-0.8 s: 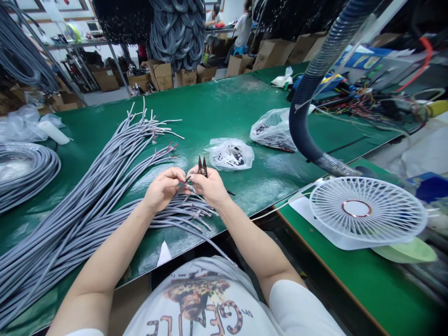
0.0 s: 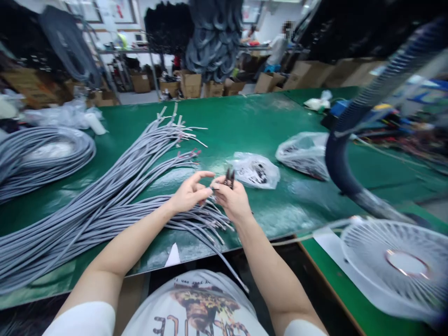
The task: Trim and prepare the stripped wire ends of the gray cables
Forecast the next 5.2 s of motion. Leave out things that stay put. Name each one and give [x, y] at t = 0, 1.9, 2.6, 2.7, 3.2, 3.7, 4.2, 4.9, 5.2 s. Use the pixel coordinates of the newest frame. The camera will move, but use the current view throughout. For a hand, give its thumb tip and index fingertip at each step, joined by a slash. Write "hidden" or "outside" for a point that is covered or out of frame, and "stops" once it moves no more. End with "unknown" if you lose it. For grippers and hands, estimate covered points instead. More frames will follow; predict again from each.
small black snips: [230, 179] hidden hidden hidden [215, 190] [219, 194] [220, 197] [213, 199] [213, 200]
gray cable with stripped end: [209, 189] hidden [214, 197] [214, 197] [209, 193] [206, 192] [209, 196] [204, 199] [204, 199]
left hand: [215, 192]/[216, 178] [214, 193]/[215, 194] [209, 202]/[211, 202] [209, 203]/[211, 202] [207, 193]/[209, 200] [210, 193]/[208, 202] [214, 201]/[207, 207] [216, 191]/[214, 196] [214, 183]/[210, 188]

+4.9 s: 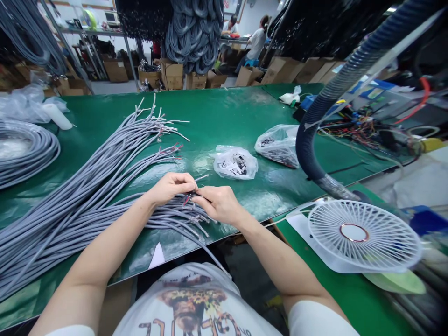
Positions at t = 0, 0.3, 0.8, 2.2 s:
small black snips: [194, 194] [194, 195] [246, 183] [192, 173]
gray cable with stripped end: [186, 195] [186, 194] [192, 213] [164, 181]
left hand: [196, 186]/[195, 191] [194, 178]/[190, 183] [221, 155]/[220, 151] [162, 190]/[162, 192]
right hand: [194, 198]/[195, 200] [197, 199]/[199, 202] [238, 183]/[236, 186] [171, 186]/[173, 173]

